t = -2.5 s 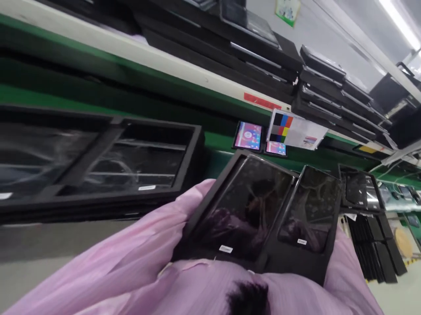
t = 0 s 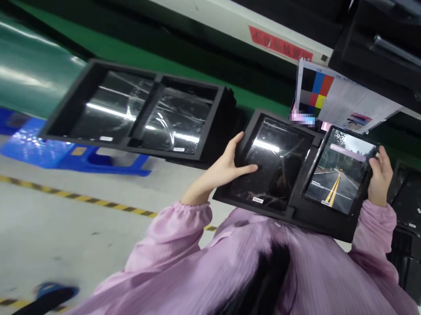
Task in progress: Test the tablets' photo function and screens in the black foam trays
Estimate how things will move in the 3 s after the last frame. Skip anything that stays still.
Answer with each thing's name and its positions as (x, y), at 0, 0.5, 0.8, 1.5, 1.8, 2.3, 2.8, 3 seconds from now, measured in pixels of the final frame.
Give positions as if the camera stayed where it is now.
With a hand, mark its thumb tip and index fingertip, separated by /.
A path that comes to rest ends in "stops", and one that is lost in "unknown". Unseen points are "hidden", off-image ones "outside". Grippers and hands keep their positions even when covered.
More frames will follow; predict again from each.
left hand: (256, 163)/(242, 130) (260, 157)/(242, 126) (258, 182)/(241, 138) (262, 176)/(251, 141) (272, 194)/(276, 161) (279, 201)/(285, 165) (264, 187)/(253, 145) (265, 197)/(258, 153)
right hand: (369, 159)/(380, 145) (351, 172)/(381, 151) (340, 194)/(371, 164) (343, 199)/(375, 175) (343, 206)/(371, 178) (343, 205)/(371, 178) unknown

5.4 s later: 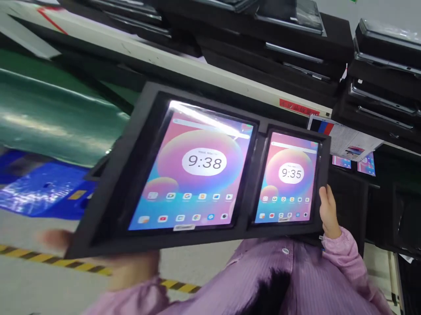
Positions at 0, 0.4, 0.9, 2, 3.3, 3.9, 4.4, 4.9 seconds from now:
black foam tray with two tablets: (237, 173) (226, 157) (265, 113) (327, 161) stops
black foam tray with two tablets: hidden (312, 204) (308, 204) (309, 204) (311, 195) (314, 196) (312, 196) (316, 198)
left hand: (115, 222)/(176, 179) (186, 190)/(184, 193) (246, 122)/(242, 123) (287, 147)/(285, 141) (271, 200)/(258, 170) (272, 183)/(262, 170) (276, 218)/(263, 177) (278, 179)/(265, 161)
right hand: (322, 187)/(317, 182) (303, 180)/(302, 171) (346, 193)/(357, 193) (346, 195)/(358, 192) (344, 203)/(356, 190) (342, 211)/(359, 193) (325, 232)/(346, 198) (344, 223)/(363, 200)

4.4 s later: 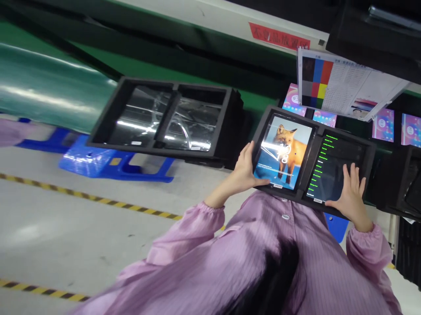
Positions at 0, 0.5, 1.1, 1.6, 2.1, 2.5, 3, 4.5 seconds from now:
left hand: (269, 182)/(252, 140) (269, 143)/(254, 124) (283, 189)/(282, 149) (285, 172)/(283, 143) (291, 182)/(293, 149) outside unknown
right hand: (320, 197)/(345, 165) (341, 189)/(366, 166) (341, 201)/(366, 172) (343, 199)/(368, 172) (343, 198)/(368, 172) (343, 199)/(368, 171) (333, 202)/(362, 171) (363, 190)/(367, 187)

